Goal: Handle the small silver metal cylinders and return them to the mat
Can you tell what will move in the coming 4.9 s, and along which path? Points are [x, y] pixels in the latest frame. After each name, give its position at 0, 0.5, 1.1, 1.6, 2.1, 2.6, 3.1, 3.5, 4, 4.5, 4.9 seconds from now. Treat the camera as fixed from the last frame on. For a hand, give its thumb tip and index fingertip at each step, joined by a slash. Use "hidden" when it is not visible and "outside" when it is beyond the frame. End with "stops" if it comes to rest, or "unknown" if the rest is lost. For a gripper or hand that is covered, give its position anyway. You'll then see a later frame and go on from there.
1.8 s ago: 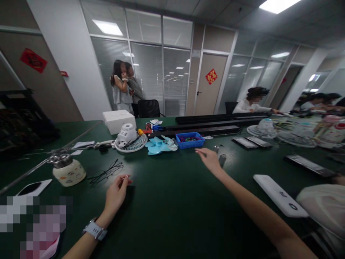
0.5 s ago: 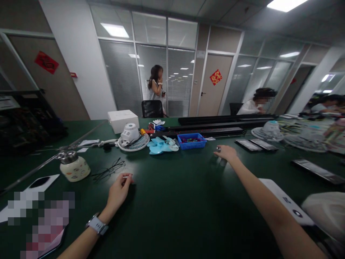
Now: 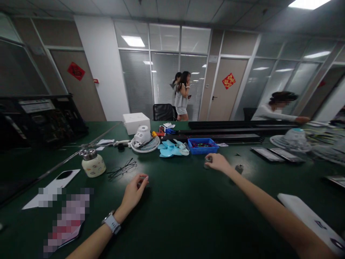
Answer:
small silver metal cylinder: [208, 160] [157, 189] [153, 190] [180, 177] [207, 169] [230, 162] stops
small silver metal cylinder: [238, 170] [238, 170] [238, 170] [238, 170] [238, 170] [238, 170] [238, 170] [238, 170] [239, 169] [187, 177] [163, 186]
left hand: [148, 179]/[148, 178] [155, 186]/[156, 183] [146, 178]/[141, 172] [148, 185]/[147, 173] [148, 186]/[146, 173] [135, 172]/[137, 174] [137, 174]/[139, 176] [139, 175]/[140, 177] [140, 175]/[141, 178] [150, 182]/[151, 179] [159, 185]/[159, 180]
right hand: [206, 164]/[206, 159] [153, 195]/[149, 184] [152, 197]/[152, 180] [179, 179]/[177, 173] [230, 162]/[229, 156] [142, 194]/[145, 184] [203, 155]/[202, 154] [231, 156]/[229, 156] [235, 167]/[240, 160] [186, 183]/[185, 173] [158, 196]/[160, 179]

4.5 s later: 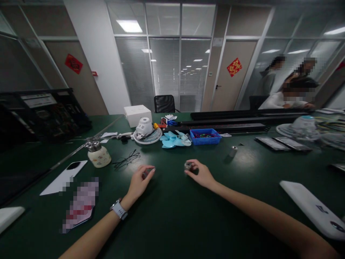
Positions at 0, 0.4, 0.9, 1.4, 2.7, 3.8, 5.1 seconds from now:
small silver metal cylinder: [232, 152] [232, 152] [232, 152] [232, 152] [232, 152] [232, 152] [166, 180]
small silver metal cylinder: [189, 166] [165, 175] [161, 176] [238, 157] [244, 158] stops
left hand: [154, 171]/[154, 169] [161, 174]/[162, 170] [153, 174]/[153, 169] [148, 167]/[150, 166] [143, 171]/[142, 178] [145, 172]/[144, 180] [164, 175]/[164, 168]
right hand: [188, 172]/[188, 163] [161, 184]/[162, 168] [161, 184]/[161, 172] [232, 158]/[238, 153] [244, 147]/[244, 147] [240, 151]/[246, 142] [160, 187]/[160, 167]

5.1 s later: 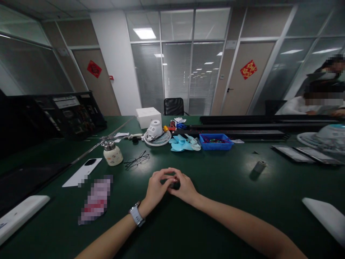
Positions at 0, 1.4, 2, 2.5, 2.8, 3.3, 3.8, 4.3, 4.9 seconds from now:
small silver metal cylinder: [175, 183] [269, 175] stops
small silver metal cylinder: [259, 168] [259, 168] [259, 168] [259, 168] [259, 168] [259, 168] [222, 171] [178, 176] [178, 179]
left hand: [173, 179]/[173, 171] [166, 178]/[163, 174] [154, 170]/[157, 170] [155, 173]/[159, 175] [155, 172]/[159, 175] [156, 173]/[160, 175] [157, 173]/[161, 175] [170, 178]/[170, 171] [173, 171]/[170, 170]
right hand: [169, 190]/[169, 169] [262, 171]/[279, 162] [161, 184]/[162, 177] [260, 163]/[259, 162] [276, 170]/[277, 171] [265, 166]/[275, 161] unknown

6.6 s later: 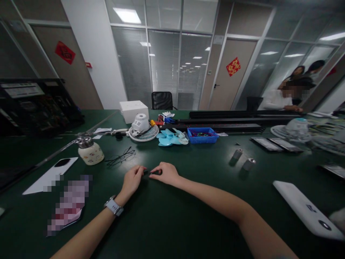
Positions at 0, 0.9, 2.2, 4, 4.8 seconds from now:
small silver metal cylinder: [249, 165] [249, 165] [179, 170] [245, 162] [245, 163]
left hand: [143, 167]/[145, 174] [143, 165]/[144, 172] [154, 174]/[156, 172] [151, 173]/[150, 168] [140, 168]/[143, 175]
right hand: [149, 178]/[151, 172] [240, 148]/[242, 149] [177, 176]/[178, 167] [239, 163]/[246, 160] [161, 174]/[161, 172]

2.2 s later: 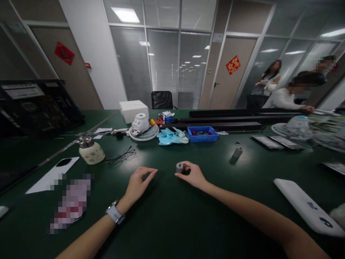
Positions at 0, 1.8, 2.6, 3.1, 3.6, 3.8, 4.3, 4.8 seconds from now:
small silver metal cylinder: [180, 168] [246, 159] stops
small silver metal cylinder: [237, 153] [237, 153] [237, 153] [237, 153] [237, 153] [237, 153] [238, 152] [185, 169]
left hand: [155, 172]/[157, 171] [153, 171]/[151, 167] [141, 167]/[144, 174] [144, 165]/[144, 174] [145, 166]/[145, 175] [146, 167]/[145, 176] [147, 167]/[145, 177] [153, 170]/[153, 175]
right hand: [178, 175]/[179, 165] [241, 160]/[247, 158] [162, 173]/[162, 171] [251, 154]/[249, 154] [250, 155]/[250, 155] [249, 155]/[252, 154] [237, 151]/[242, 149] [185, 173]/[184, 164]

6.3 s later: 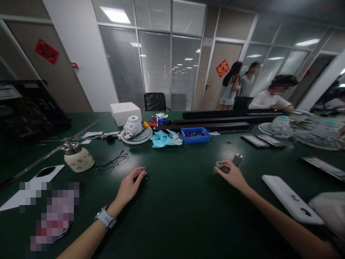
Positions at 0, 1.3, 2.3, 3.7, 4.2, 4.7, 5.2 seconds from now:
small silver metal cylinder: [237, 160] [237, 160] [237, 160] [164, 176] [165, 180] [167, 176] [230, 153]
small silver metal cylinder: [221, 166] [245, 168] stops
left hand: [144, 173]/[145, 168] [137, 175]/[139, 183] [138, 176]/[138, 184] [154, 180]/[154, 174] [161, 177]/[159, 168] [150, 180]/[148, 169] [143, 171]/[146, 177]
right hand: [217, 168]/[220, 165] [212, 162]/[211, 159] [248, 162]/[249, 163] [164, 180]/[164, 167] [161, 185]/[159, 171] [164, 181]/[165, 172] [230, 152]/[234, 149]

